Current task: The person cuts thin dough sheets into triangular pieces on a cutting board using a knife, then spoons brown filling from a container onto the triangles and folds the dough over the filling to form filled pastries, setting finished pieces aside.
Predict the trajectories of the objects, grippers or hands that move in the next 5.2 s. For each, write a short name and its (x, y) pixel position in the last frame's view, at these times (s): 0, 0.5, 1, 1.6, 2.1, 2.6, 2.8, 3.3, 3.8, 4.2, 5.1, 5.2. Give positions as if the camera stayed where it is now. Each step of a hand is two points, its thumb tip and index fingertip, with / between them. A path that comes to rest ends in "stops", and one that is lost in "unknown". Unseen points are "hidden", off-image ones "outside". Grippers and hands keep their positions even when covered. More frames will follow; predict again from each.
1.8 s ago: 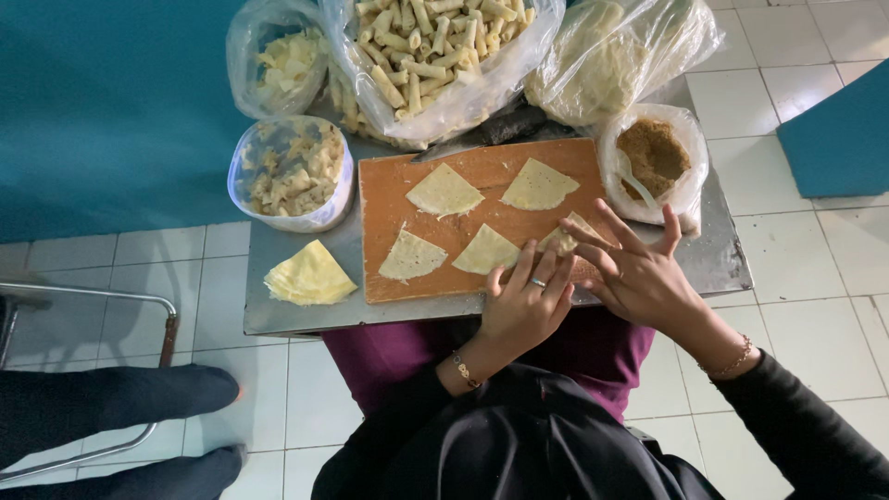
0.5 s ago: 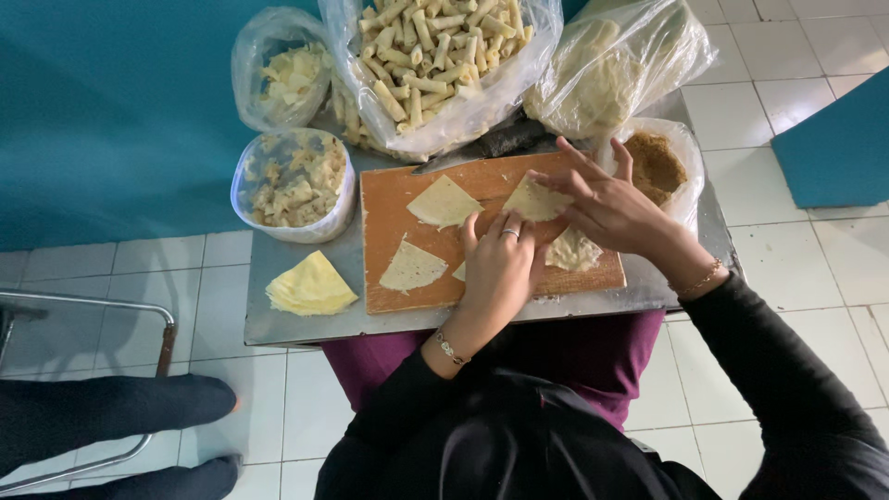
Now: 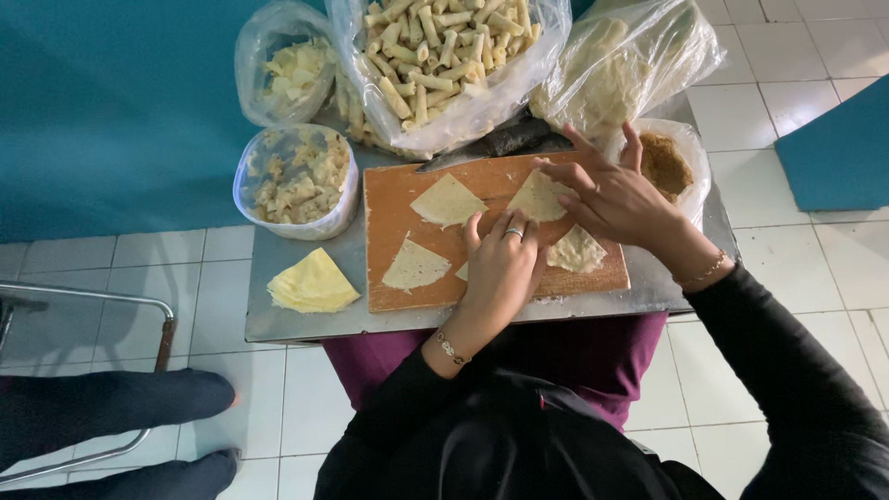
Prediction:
left hand: (542, 247)/(532, 222) (537, 248)/(530, 225) (540, 250)/(531, 226) (482, 242)/(472, 226) (460, 235)/(449, 220) stops
right hand: (559, 196)/(540, 163) (558, 196)/(540, 164) (572, 206)/(558, 182) (526, 189)/(509, 168) (486, 198)/(468, 173) (474, 212)/(456, 182) (466, 223)/(455, 189) (469, 222)/(446, 184) (474, 208)/(458, 181) (472, 201)/(461, 169) (481, 207)/(462, 178) (482, 212)/(461, 181)

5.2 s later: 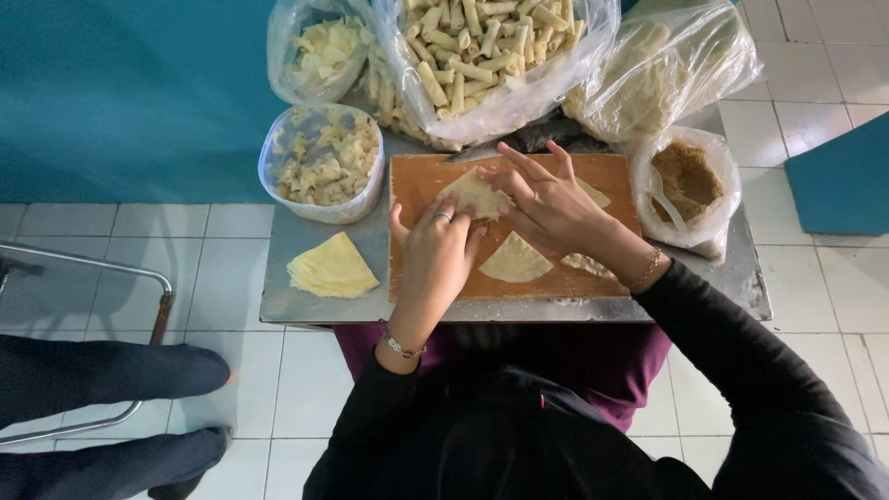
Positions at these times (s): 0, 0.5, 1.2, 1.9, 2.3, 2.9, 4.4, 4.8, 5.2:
left hand: (481, 225)/(471, 209) (480, 226)/(473, 209) (476, 225)/(470, 208) (466, 227)/(463, 206) (451, 228)/(447, 210) (432, 225)/(424, 207) (295, 240)/(223, 198) (302, 241)/(238, 196) (424, 250)/(432, 238)
right hand: (505, 208)/(486, 176) (486, 221)/(483, 190) (492, 209)/(480, 174) (493, 206)/(482, 168) (475, 217)/(464, 178) (518, 195)/(514, 172) (487, 209)/(476, 177) (522, 208)/(531, 177) (653, 241)/(691, 239)

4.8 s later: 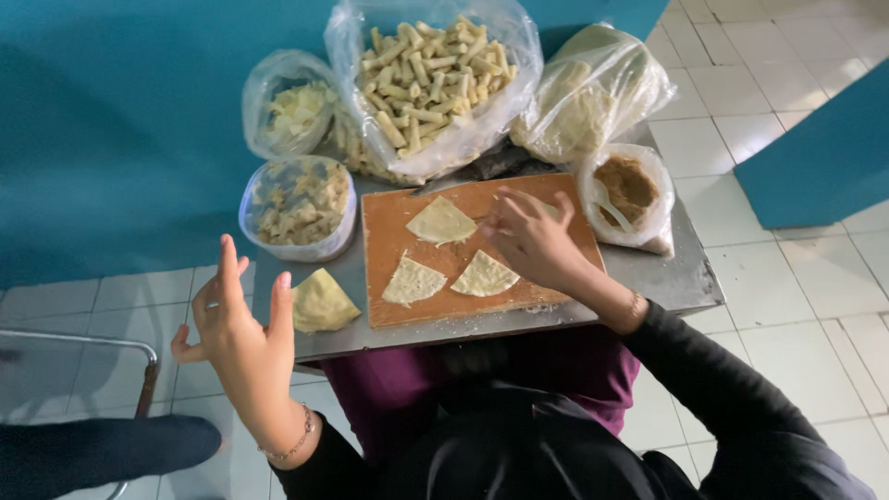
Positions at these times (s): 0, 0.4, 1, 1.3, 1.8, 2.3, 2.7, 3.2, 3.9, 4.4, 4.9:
small white plastic spoon: (610, 207) (609, 212) (608, 187) (607, 175) (612, 200) (629, 203) (609, 209) (502, 264) (500, 264) (498, 260) (436, 268)
left hand: (288, 278)/(225, 242) (402, 275)/(407, 262) (405, 287)/(413, 278) (400, 288)/(408, 279) (393, 287)/(399, 280) (403, 286)/(409, 278) (437, 284)/(443, 271) (456, 308)/(462, 287) (467, 313)/(471, 290) (449, 308)/(453, 287) (399, 314)/(404, 293)
right hand: (490, 229)/(495, 201) (615, 247)/(647, 241) (614, 170)/(620, 173) (628, 169)/(627, 160) (641, 189)/(637, 193) (671, 181)/(663, 182) (654, 189)/(646, 187) (533, 244)/(529, 243) (531, 253)/(525, 249) (537, 244)/(529, 242) (467, 250)/(457, 249)

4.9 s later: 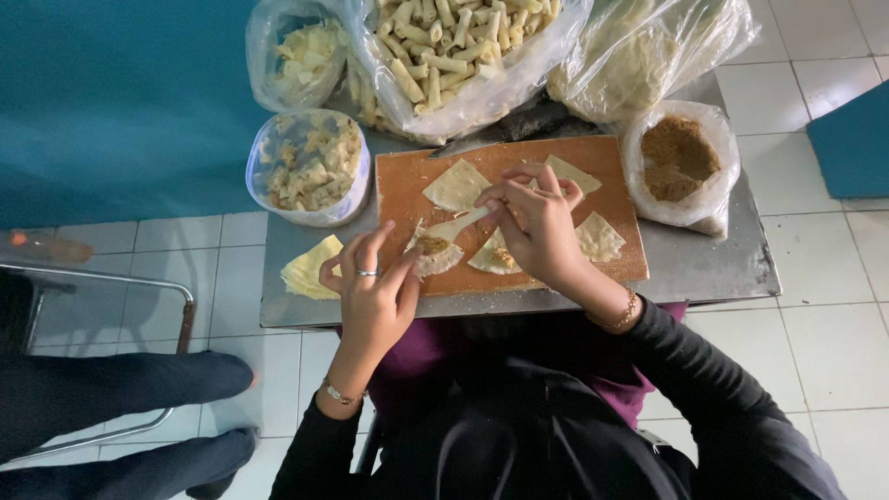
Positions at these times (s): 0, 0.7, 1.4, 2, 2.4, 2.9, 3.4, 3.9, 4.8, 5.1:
small white plastic spoon: (454, 225) (454, 227) (492, 165) (499, 163) (588, 164) (593, 166) (593, 166) (599, 167) (613, 234) (620, 232)
left hand: (413, 273)/(419, 250) (416, 275)/(420, 257) (443, 225)/(463, 185) (443, 231)/(460, 189) (510, 221)/(540, 176) (517, 211)/(552, 173) (525, 211)/(550, 183) (530, 214)/(547, 194) (556, 261)/(577, 250) (557, 264)/(575, 249)
right hand: (492, 205)/(481, 203) (493, 205)/(482, 202) (531, 150)/(523, 148) (543, 142)/(534, 140) (637, 151)/(629, 147) (636, 155)/(631, 149) (633, 153)/(626, 152) (644, 151)/(636, 150) (661, 230)/(652, 227) (671, 232)/(661, 229)

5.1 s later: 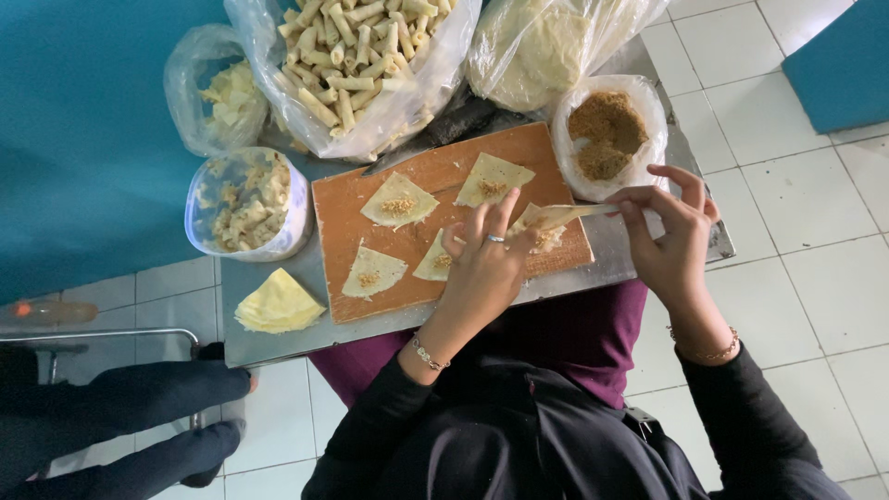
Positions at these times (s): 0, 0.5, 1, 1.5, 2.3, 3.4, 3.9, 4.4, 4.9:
small white plastic spoon: (574, 211) (621, 146) (589, 160) stops
triangular dough wrapper: (438, 258) (438, 258) (438, 258) (425, 266) (416, 269) (418, 266) (420, 259) stops
left hand: (518, 254)/(533, 235) (532, 230)/(519, 226) (434, 269)/(418, 264) (442, 269)/(437, 268) (451, 269)/(451, 249) (458, 275)/(451, 263) (456, 269)/(451, 263) (453, 261)/(446, 251) (455, 266)/(448, 259)
right hand: (625, 203)/(614, 201) (667, 155)/(652, 150) (487, 263)/(495, 241) (485, 264)/(488, 254) (474, 260)/(478, 246) (475, 280)/(462, 239) (476, 271)/(469, 243) (467, 266)/(462, 251) (466, 271)/(461, 257)

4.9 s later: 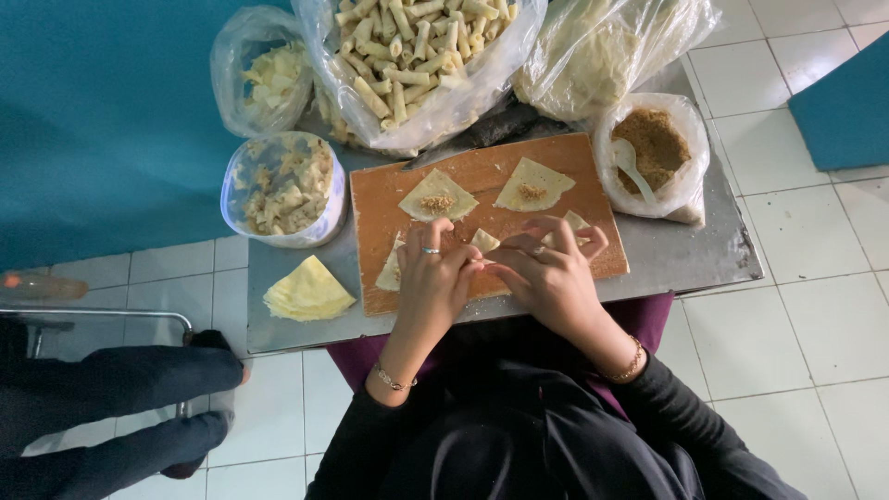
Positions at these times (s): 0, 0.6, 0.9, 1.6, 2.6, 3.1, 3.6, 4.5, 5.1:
triangular dough wrapper: (483, 244) (481, 244) (482, 242) hidden (473, 222) hidden hidden hidden hidden
left hand: (484, 265)/(476, 257) (478, 265)/(480, 257) (477, 261)/(480, 249) (465, 256)/(473, 236) (380, 268)/(387, 245) (380, 279)/(379, 264) (392, 282)/(380, 279) (387, 280)/(382, 282) (401, 269)/(398, 264)
right hand: (495, 271)/(492, 256) (495, 261)/(485, 253) (493, 262)/(485, 252) (499, 250)/(484, 237) (487, 236)/(479, 219) (480, 120)/(490, 53) (437, 267)/(453, 255) (430, 269)/(422, 240) (430, 274)/(417, 246)

